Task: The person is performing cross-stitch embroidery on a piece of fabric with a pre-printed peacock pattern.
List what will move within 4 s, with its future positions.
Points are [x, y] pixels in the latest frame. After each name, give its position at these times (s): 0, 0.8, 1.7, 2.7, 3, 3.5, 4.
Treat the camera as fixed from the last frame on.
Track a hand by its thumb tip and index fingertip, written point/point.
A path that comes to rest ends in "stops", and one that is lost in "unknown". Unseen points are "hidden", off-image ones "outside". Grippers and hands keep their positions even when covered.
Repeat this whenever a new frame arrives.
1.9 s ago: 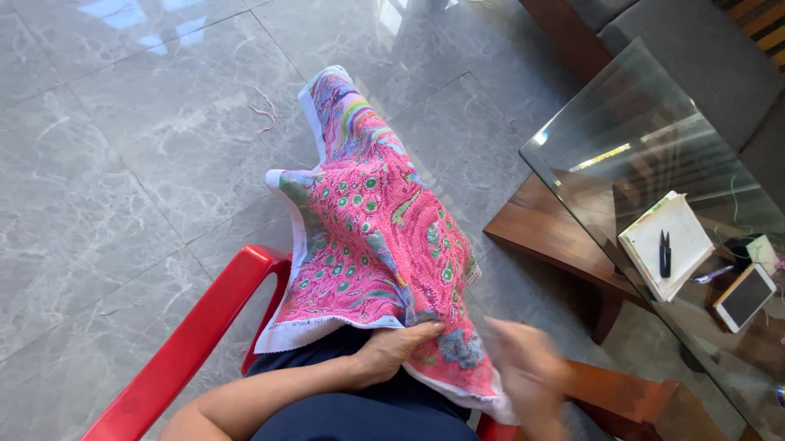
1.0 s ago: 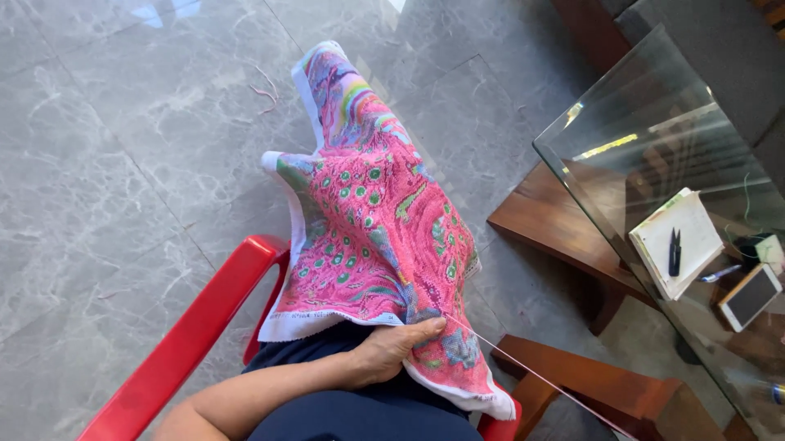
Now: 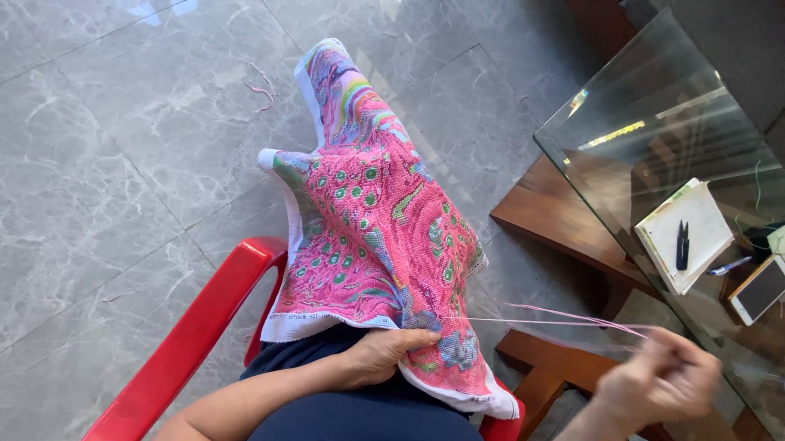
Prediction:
needle with pink thread: [577, 321] [460, 335] [442, 324] stops
left hand: [439, 337]/[443, 333] [434, 328]/[439, 323] [434, 329]/[445, 322] [429, 323]/[434, 319] [429, 324]/[434, 321] [430, 323]/[438, 315] [440, 334]/[448, 320]
right hand: [657, 332]/[660, 340] [474, 343]/[469, 333] [453, 328]/[444, 319] [446, 326]/[441, 320] [445, 327]/[441, 322] [439, 327]/[439, 324] [446, 324]/[444, 320]

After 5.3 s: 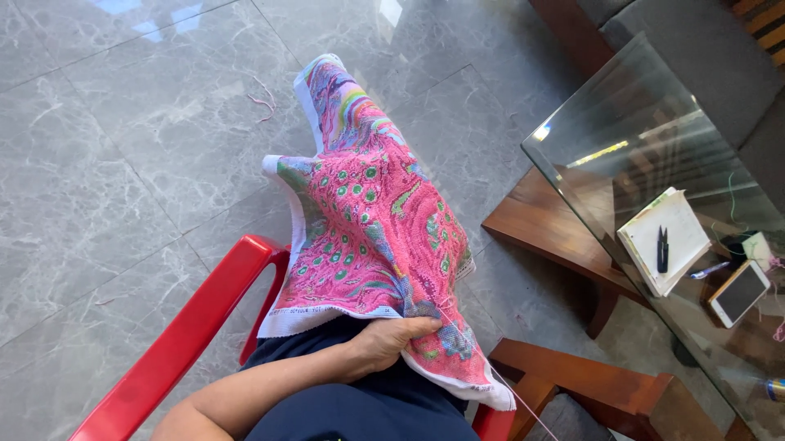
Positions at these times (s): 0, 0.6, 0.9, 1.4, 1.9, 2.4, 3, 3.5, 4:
needle with pink thread: [521, 402] [499, 388] [487, 389] [435, 342] [450, 328] [440, 322] [439, 320] [435, 316] [435, 315]
left hand: [441, 321]/[447, 310] [440, 310]/[443, 296] [439, 319]/[443, 311] [430, 331]/[438, 333] [431, 330]/[442, 329] [429, 332]/[439, 328] [421, 329]/[430, 312] [425, 317]/[436, 317] [425, 317]/[436, 317]
right hand: outside/[428, 430] [348, 289]/[354, 273] [382, 304]/[393, 285] [437, 360]/[437, 353] [458, 332]/[453, 324] [451, 327]/[443, 313] [446, 322]/[442, 315] [441, 317]/[434, 315] [440, 316]/[434, 316]

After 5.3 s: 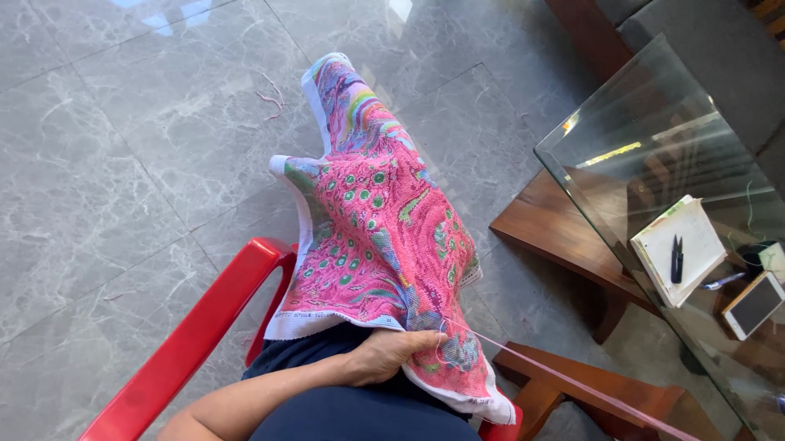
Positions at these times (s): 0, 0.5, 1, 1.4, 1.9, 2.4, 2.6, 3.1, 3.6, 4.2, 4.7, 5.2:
needle with pink thread: hidden hidden [490, 303] [441, 368] [502, 297] [449, 315] stops
left hand: [444, 336]/[450, 332] [449, 324]/[455, 319] [440, 327]/[449, 322] [443, 328]/[441, 331] [440, 319]/[446, 308] [437, 328]/[445, 320] [435, 330]/[444, 322] [437, 326]/[448, 320] [437, 326]/[446, 317] [434, 315]/[445, 311] [433, 317]/[443, 315] [435, 320]/[446, 318]

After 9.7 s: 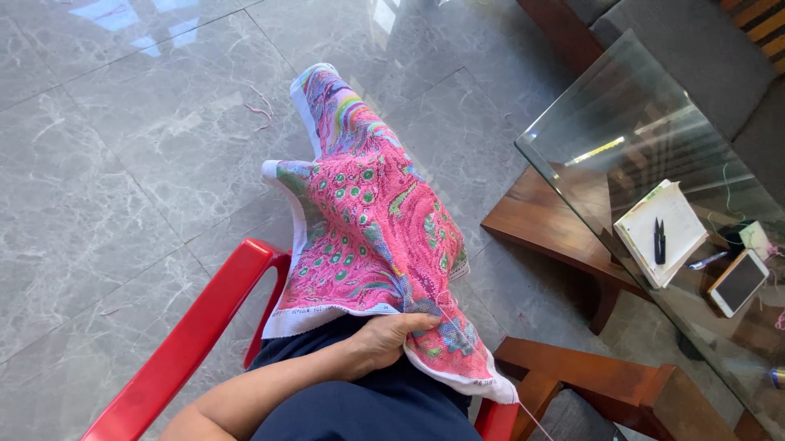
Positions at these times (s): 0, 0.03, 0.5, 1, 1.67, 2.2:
needle with pink thread: hidden hidden [474, 352] [447, 333] [443, 356] [441, 316]
left hand: [440, 318]/[443, 309] [440, 318]/[442, 309] [442, 318]/[447, 305] [431, 323]/[440, 325] [429, 318]/[441, 319] [431, 328]/[445, 325]

